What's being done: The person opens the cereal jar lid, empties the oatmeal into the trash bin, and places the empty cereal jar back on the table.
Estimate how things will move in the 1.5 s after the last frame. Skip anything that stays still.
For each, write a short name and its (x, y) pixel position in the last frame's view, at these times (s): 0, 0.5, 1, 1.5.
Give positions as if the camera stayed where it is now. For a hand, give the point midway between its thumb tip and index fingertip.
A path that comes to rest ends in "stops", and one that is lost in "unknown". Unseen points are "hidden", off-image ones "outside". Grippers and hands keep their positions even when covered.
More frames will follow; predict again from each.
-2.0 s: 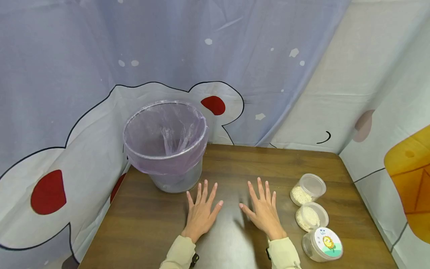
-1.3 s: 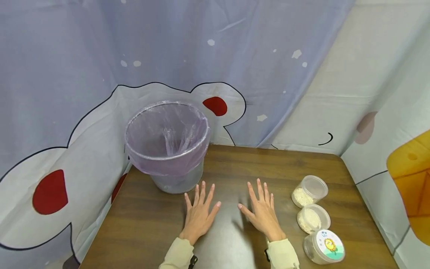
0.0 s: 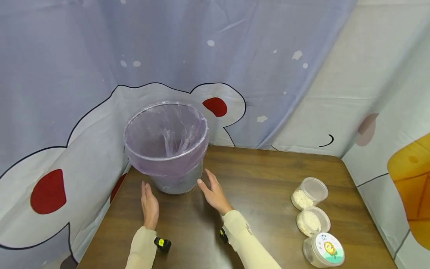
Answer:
left hand: (145, 182) (144, 172) stops
right hand: (200, 173) (200, 164) stops

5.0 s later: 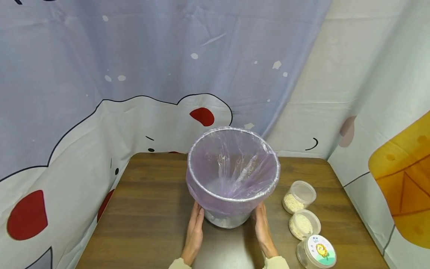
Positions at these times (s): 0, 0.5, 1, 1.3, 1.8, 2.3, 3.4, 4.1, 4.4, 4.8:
clear plastic oatmeal jar: (311, 255) (311, 255) (311, 255) (311, 255) (311, 255) (308, 252) (280, 242) (253, 241) (246, 242) (238, 240)
jar lid with cartoon label: (321, 250) (321, 250) (321, 250) (321, 250) (321, 250) (316, 245) (292, 236) (263, 236) (256, 237) (248, 235)
left hand: (198, 202) (199, 211) (211, 221) (226, 227) (248, 231) (257, 234) (262, 234) (254, 238) (250, 239) (242, 238)
right hand: (257, 198) (262, 203) (271, 214) (283, 219) (296, 226) (299, 234) (278, 226) (250, 225) (243, 226) (236, 223)

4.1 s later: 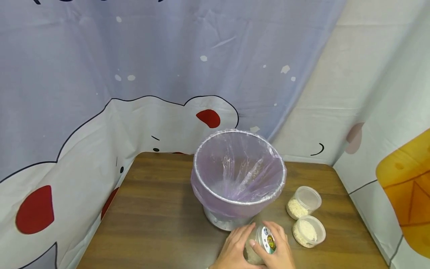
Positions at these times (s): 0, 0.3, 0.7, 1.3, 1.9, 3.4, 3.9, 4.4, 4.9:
clear plastic oatmeal jar: (257, 245) (251, 245) (243, 244) (239, 243) (240, 243) (238, 245) stops
jar lid with cartoon label: (267, 241) (260, 241) (252, 239) (250, 237) (252, 238) (249, 241) stops
left hand: (258, 242) (254, 243) (246, 242) (244, 242) (244, 242) (243, 241) (242, 241) stops
right hand: (254, 228) (246, 229) (240, 226) (239, 222) (240, 223) (236, 229) (237, 227) (239, 230) (237, 232)

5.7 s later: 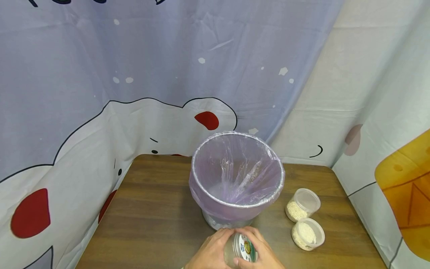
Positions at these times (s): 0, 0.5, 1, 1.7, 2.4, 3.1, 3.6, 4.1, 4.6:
right hand: (234, 241) (237, 234) (236, 236) (235, 242) (240, 234) (237, 239) (234, 244) (233, 246) (238, 235)

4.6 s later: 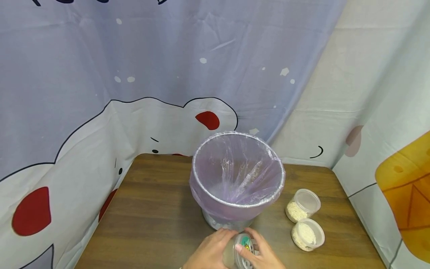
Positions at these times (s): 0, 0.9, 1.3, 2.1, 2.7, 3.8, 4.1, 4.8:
jar lid with cartoon label: (247, 249) (245, 250) (246, 247) (246, 248) (246, 251) (254, 251) (261, 249) (268, 249)
right hand: (239, 234) (234, 241) (237, 236) (235, 240) (234, 243) (242, 244) (249, 241) (257, 241)

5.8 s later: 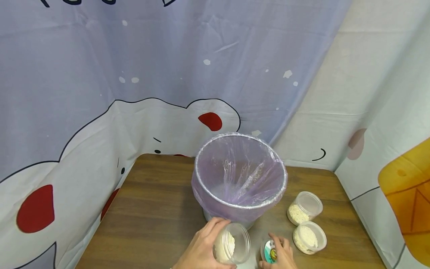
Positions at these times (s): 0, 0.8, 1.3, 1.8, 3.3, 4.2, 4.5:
clear plastic oatmeal jar: (232, 244) (230, 242) (229, 240) (227, 239) (225, 233) stops
left hand: (230, 241) (229, 239) (228, 237) (226, 235) (224, 229) stops
right hand: (261, 245) (262, 249) (262, 249) (264, 251) (265, 244) (271, 231) (276, 223)

